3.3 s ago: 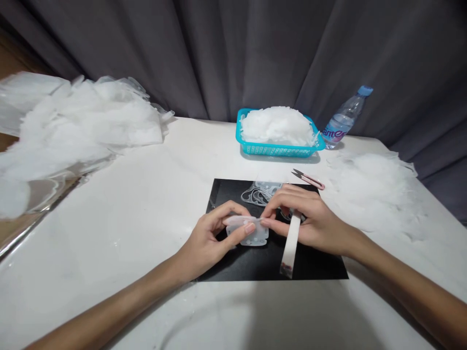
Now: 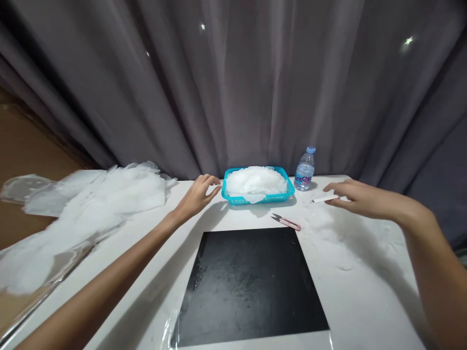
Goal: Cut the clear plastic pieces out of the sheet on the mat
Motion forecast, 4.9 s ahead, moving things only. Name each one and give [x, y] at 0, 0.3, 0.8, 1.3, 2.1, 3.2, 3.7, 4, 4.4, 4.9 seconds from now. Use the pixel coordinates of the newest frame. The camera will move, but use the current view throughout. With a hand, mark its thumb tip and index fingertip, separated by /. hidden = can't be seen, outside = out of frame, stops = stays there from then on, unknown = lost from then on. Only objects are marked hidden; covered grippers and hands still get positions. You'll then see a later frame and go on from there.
flat white stick tool: [325, 199] [264, 215] [260, 200] [260, 208] [258, 212] [258, 215] [253, 222] [235, 249] [245, 264] [256, 263]
translucent molded plastic sheet: hidden hidden hidden hidden [99, 205] [90, 213] [129, 230] [167, 248] [216, 289] [235, 284]
left hand: [221, 187]/[220, 187] [181, 202]/[181, 204] [103, 210]/[91, 218] [106, 219]/[89, 213] [123, 209]/[116, 205] [107, 199]/[98, 201] unknown
right hand: [327, 200]/[323, 195] [267, 208]/[258, 198] [256, 192]/[257, 192] [255, 197]/[261, 198] [255, 197]/[257, 191] [254, 201]/[256, 191] [249, 204]/[250, 197] [221, 244]/[220, 220] [239, 254]/[224, 251] [255, 252]/[241, 249]

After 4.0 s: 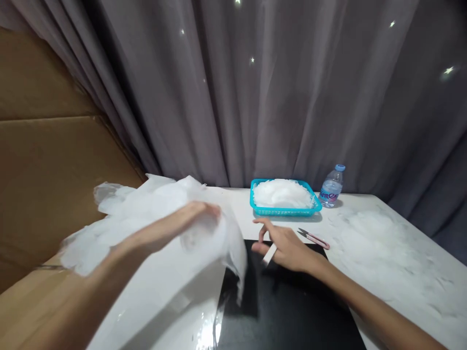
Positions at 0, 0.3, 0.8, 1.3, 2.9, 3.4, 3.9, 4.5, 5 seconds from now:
flat white stick tool: [270, 254] [281, 270] [291, 272] [287, 277] [290, 276] [289, 273] [289, 276] [293, 273] [282, 231]
translucent molded plastic sheet: [215, 243] [255, 290] [271, 289] [265, 279] [268, 282] [269, 283] [270, 283] [270, 279] [282, 288]
crumpled translucent plastic sheet: hidden hidden hidden [140, 212] [105, 191] [115, 208] [125, 225] [129, 229] [129, 229]
left hand: [214, 207]/[217, 222] [230, 210]/[224, 213] [191, 197]/[177, 185] [225, 195]/[223, 189] [94, 167]/[72, 156] unknown
right hand: [257, 247]/[255, 224] [275, 259]/[261, 254] [289, 260]/[275, 255] [290, 254]/[271, 257] [297, 262]/[273, 262] [293, 264]/[274, 263] [291, 264]/[272, 260] [299, 259]/[279, 260] [281, 232]/[275, 227]

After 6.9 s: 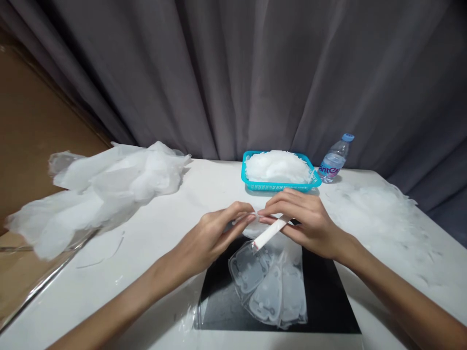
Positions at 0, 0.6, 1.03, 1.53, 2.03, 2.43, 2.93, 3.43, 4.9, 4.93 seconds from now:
flat white stick tool: [270, 232] [268, 226] [269, 221] [394, 189] [409, 204] [405, 197] [326, 263] [337, 290] [337, 284] [343, 272]
small clear plastic piece: [257, 222] [257, 222] [258, 216] [376, 196] [389, 203] hidden hidden hidden hidden hidden
small clear plastic piece: [101, 249] [101, 249] [101, 249] [101, 249] [151, 235] [190, 224] [291, 261] [302, 263] [301, 258] [308, 251]
left hand: [248, 221]/[254, 215] [241, 218]/[246, 215] [251, 212]/[246, 220] unknown
right hand: [268, 221]/[262, 218] [269, 222]/[264, 213] [265, 227]/[268, 218] [366, 191]/[364, 191] [393, 206]/[395, 198] [395, 208]/[399, 195] [308, 260]/[302, 242] [314, 264]/[312, 260] [323, 251]/[320, 253] [336, 240]/[334, 242]

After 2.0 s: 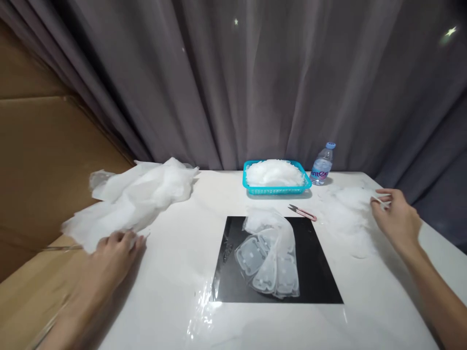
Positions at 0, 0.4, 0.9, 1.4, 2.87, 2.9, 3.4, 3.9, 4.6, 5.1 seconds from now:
flat white stick tool: [384, 199] [375, 193] [307, 244] [314, 261] [315, 259] [320, 251] [383, 196] [297, 264] [296, 243] [296, 225]
translucent molded plastic sheet: [269, 253] [269, 253] [269, 253] [269, 253] [269, 253] [269, 253] [270, 244] [271, 245] [288, 235] [287, 235]
small clear plastic piece: [178, 231] [205, 222] [282, 245] [290, 245] [290, 242] [295, 237] [372, 200] hidden hidden hidden
right hand: [371, 201]/[373, 194] [369, 203]/[371, 191] [295, 243]/[290, 230] [299, 246]/[295, 241] [306, 236]/[304, 238] [316, 228]/[315, 229] [361, 195]/[372, 190] [301, 254]/[294, 252] [319, 238]/[313, 232] [282, 222]/[295, 191]

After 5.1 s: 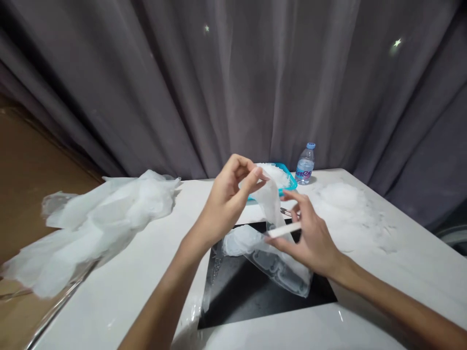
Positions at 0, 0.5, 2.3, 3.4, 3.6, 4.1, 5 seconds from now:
flat white stick tool: [284, 230] [304, 166] [265, 253] [271, 246] [268, 238] [263, 260] [276, 240]
translucent molded plastic sheet: [276, 243] [278, 219] [250, 257] [254, 254] [254, 252] [254, 261] [257, 257]
left hand: [265, 169]/[256, 176] [276, 252]/[276, 229] [253, 238]/[247, 246] [255, 235]/[250, 243] [258, 233]/[255, 242] [252, 239]/[244, 248] [253, 246]/[251, 246]
right hand: [270, 230]/[280, 195] [278, 164]/[274, 177] [258, 238]/[255, 241] [260, 235]/[264, 240] [260, 231]/[262, 235] [259, 245]/[259, 249] [266, 241]/[264, 234]

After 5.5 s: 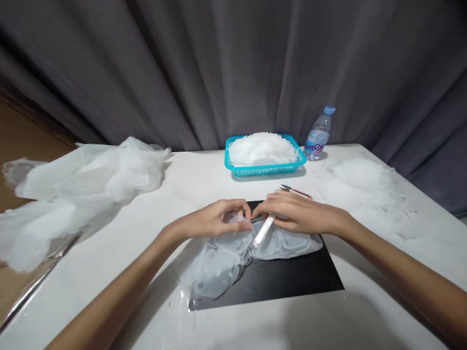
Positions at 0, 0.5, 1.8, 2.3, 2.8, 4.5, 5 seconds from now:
flat white stick tool: [263, 230] [266, 228] [287, 209] [310, 193] [326, 156] [298, 209] [295, 203]
pink thread snips: [296, 192] [296, 192] [296, 192] [296, 192] [296, 192] [289, 196] [289, 201]
translucent molded plastic sheet: [253, 245] [252, 247] [299, 219] [298, 210] [298, 194] [296, 255] [296, 255]
torn section of translucent plastic sheet: hidden hidden [220, 250] [165, 215] [61, 200] hidden [137, 220]
left hand: [252, 228]/[249, 225] [252, 227]/[251, 232] [245, 220]/[240, 228] [138, 134]/[140, 164] [25, 117]/[4, 109] unknown
right hand: [270, 218]/[256, 222] [257, 232]/[257, 231] [281, 201]/[282, 210] [300, 183]/[285, 186] [311, 149]/[299, 140] [300, 217]/[303, 214] [305, 210]/[301, 201]

